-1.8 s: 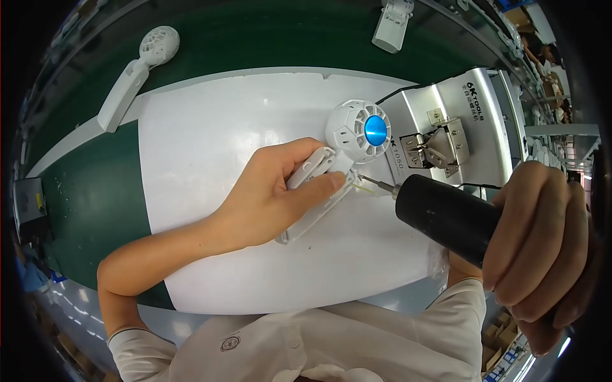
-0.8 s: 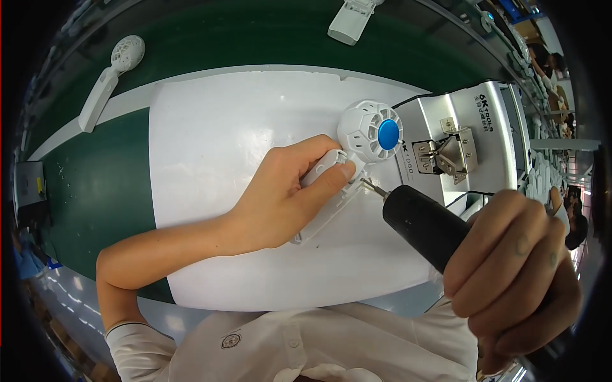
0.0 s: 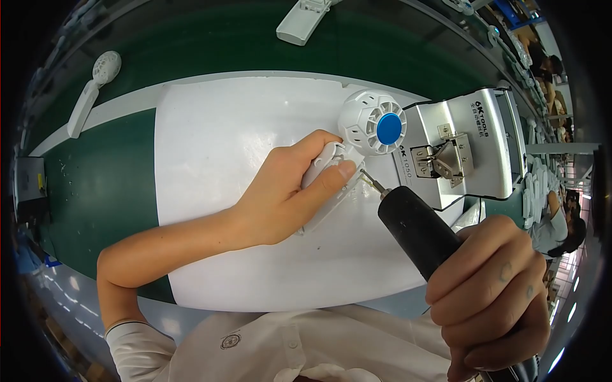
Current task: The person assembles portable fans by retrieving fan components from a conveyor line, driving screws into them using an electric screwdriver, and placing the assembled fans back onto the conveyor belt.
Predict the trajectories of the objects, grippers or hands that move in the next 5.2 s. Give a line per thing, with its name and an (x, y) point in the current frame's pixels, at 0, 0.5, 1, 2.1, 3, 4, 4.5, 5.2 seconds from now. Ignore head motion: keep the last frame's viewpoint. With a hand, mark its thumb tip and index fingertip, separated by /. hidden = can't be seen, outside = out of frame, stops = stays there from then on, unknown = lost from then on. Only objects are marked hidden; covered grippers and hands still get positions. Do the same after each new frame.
black electric screwdriver: (430, 241) (422, 243) (407, 233) (502, 221) (441, 207) (511, 212) (544, 204) (539, 178)
white handheld fan with blue hub: (349, 158) (348, 158) (347, 153) (350, 147) (364, 167) (408, 59) (204, 9) (204, 9)
white handheld fan with blue hub: hidden hidden (451, 59) (451, 59) (451, 59) (451, 59) (451, 59) (403, 55)
left hand: (343, 169)/(344, 161) (342, 173)/(343, 159) (344, 174)/(345, 157) (351, 165)/(351, 152) (358, 183)/(360, 171) (391, 78)/(377, 78) (412, 27)/(380, 17) (410, 60)/(394, 54)
right hand: outside/(471, 363) (437, 381)/(455, 364) (417, 359)/(431, 342) (526, 307)/(544, 290) (478, 335)/(513, 299) (508, 322)/(533, 297) (562, 286)/(574, 268) (560, 202)/(567, 180)

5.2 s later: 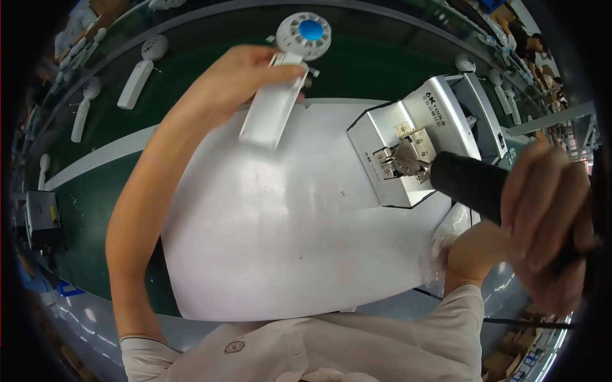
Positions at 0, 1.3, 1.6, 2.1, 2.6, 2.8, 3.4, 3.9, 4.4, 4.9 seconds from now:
black electric screwdriver: (486, 189) (336, 177) (438, 181) (409, 156) (396, 147) (346, 166) (460, 197) (489, 172) (444, 130) (421, 180)
white handheld fan with blue hub: (287, 74) (293, 158) (314, 152) (326, 154) (351, 147) (306, 159) (232, 51) (92, 112) stops
white handheld fan with blue hub: (467, 69) (467, 69) (467, 69) (467, 69) (467, 69) (467, 69) (467, 69) (354, 56) (329, 132) (345, 170)
left hand: (303, 75)/(298, 72) (311, 180)/(320, 169) (321, 174)/(326, 164) (330, 174)/(333, 163) (354, 167)/(357, 156) (330, 176)/(335, 164) (231, 63)/(222, 51) (361, 52)/(341, 50) (336, 129)/(338, 125) (339, 170)/(339, 166)
right hand: (536, 229)/(552, 179) (356, 284)/(377, 243) (477, 296)/(510, 258) (485, 162)/(476, 125) (470, 195)/(476, 160) (413, 236)/(431, 189) (509, 285)/(534, 248) (563, 258)/(578, 230) (500, 141)/(498, 106) (505, 260)/(514, 219)

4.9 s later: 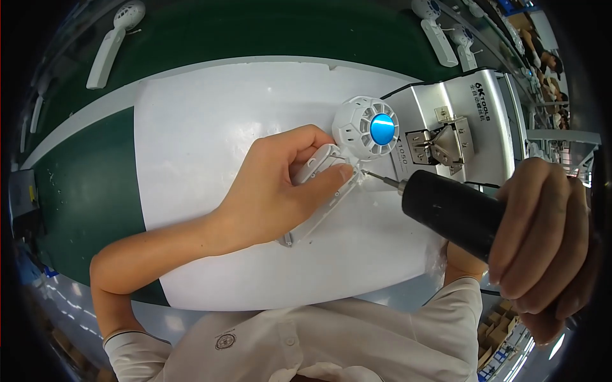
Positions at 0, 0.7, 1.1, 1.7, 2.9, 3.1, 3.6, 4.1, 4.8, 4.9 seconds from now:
black electric screwdriver: (463, 217) (409, 199) (487, 252) (454, 219) (520, 260) (525, 258) (541, 248) (514, 176) (427, 204) (422, 201)
white handheld fan with blue hub: (341, 162) (342, 152) (329, 166) (342, 164) (109, 15) (88, 42) stops
white handheld fan with blue hub: (431, 29) (431, 29) (431, 29) (431, 29) (431, 29) (431, 29) outside (334, 160) (342, 160) (343, 160)
left hand: (342, 174)/(341, 167) (342, 166)/(342, 154) (326, 177)/(324, 163) (342, 181)/(339, 168) (135, 17)/(125, 5) outside outside (333, 167)/(333, 144) (334, 174)/(338, 152) (336, 174)/(340, 152)
right hand: (530, 338)/(554, 309) (428, 326)/(458, 308) outside/(529, 373) (519, 330)/(551, 285) unknown

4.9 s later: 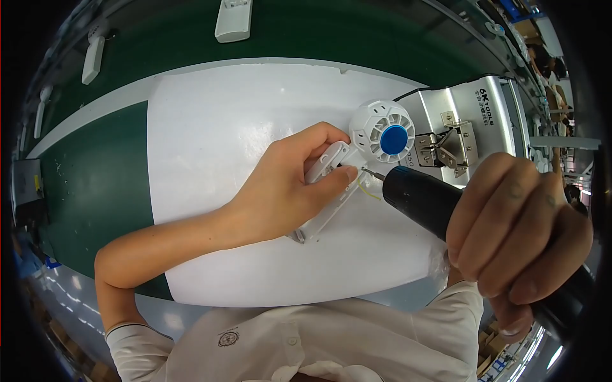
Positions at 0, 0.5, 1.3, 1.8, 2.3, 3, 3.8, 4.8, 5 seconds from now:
black electric screwdriver: (437, 205) (419, 200) (470, 198) (512, 154) (454, 175) (408, 198) (541, 251) (502, 145) (493, 158)
white handheld fan with blue hub: (352, 163) (352, 159) (357, 154) (351, 149) (366, 143) (351, 157) (176, 7) stops
white handheld fan with blue hub: hidden hidden hidden (462, 46) (462, 46) (462, 46) (462, 46) (361, 139) (356, 153)
left hand: (348, 178)/(351, 156) (344, 172)/(348, 153) (345, 169)/(349, 145) (341, 161)/(344, 144) (358, 154)/(361, 140) (336, 174)/(343, 144) outside (359, 151)/(359, 139) (359, 163)/(366, 153)
right hand: (485, 347)/(523, 313) (471, 325)/(493, 310) (522, 289)/(544, 260) (583, 194)/(587, 149) (508, 307)/(547, 262) (432, 345)/(479, 312) unknown

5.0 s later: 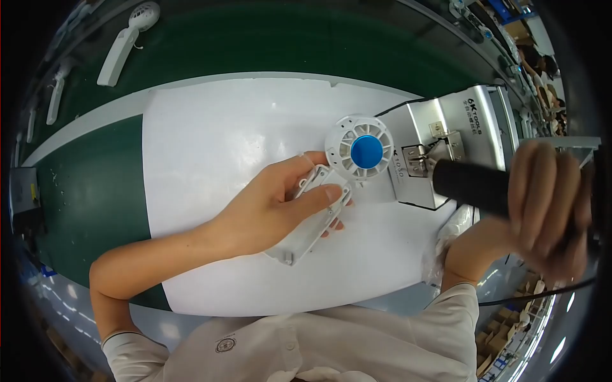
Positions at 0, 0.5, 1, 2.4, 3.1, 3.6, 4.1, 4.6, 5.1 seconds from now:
black electric screwdriver: (486, 189) (429, 205) (426, 188) (438, 168) (502, 228) (531, 220) (523, 201) (493, 151) (442, 191)
white handheld fan with blue hub: (331, 185) (340, 172) (364, 162) (383, 150) (284, 32) (68, 77) stops
white handheld fan with blue hub: hidden hidden hidden (461, 79) (461, 79) (454, 60) (430, 42) (346, 140) (353, 153)
left hand: (337, 193)/(345, 179) (343, 183)/(349, 177) (362, 174)/(365, 166) (376, 168)/(376, 157) (264, 41)/(263, 16) (440, 56)/(410, 46) (407, 29)/(398, 31) (348, 155)/(349, 143) (354, 173)/(358, 154)
right hand: (569, 237)/(579, 190) (489, 318)/(526, 277) (458, 284)/(480, 254) (498, 239)/(512, 217) (539, 319)/(559, 298) (555, 317)/(570, 297) (553, 292)/(570, 272) (548, 203)/(562, 175) (485, 301)/(522, 268)

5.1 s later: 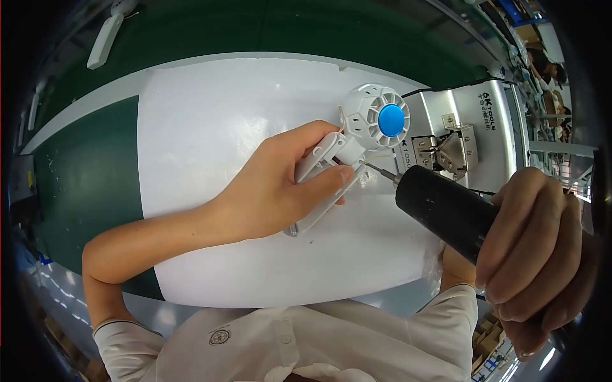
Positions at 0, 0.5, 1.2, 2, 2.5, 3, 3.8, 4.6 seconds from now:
black electric screwdriver: (454, 215) (398, 223) (512, 177) (420, 204) (399, 201) (541, 239) (549, 226) (462, 216)
white handheld fan with blue hub: (346, 153) (337, 151) (327, 140) (338, 146) (338, 149) outside outside outside
white handheld fan with blue hub: hidden (447, 41) (447, 41) (447, 41) (447, 41) (447, 41) (401, 12) (352, 157)
left hand: (346, 178)/(352, 154) (331, 178)/(335, 148) (330, 165)/(333, 140) (333, 171)/(336, 144) (329, 177)/(331, 146) outside (409, 8)/(391, 5) (354, 172)/(358, 159)
right hand: (485, 356)/(534, 327) (403, 353)/(439, 349) (575, 229)/(587, 234) (458, 365)/(512, 337) (429, 345)/(475, 319) unknown

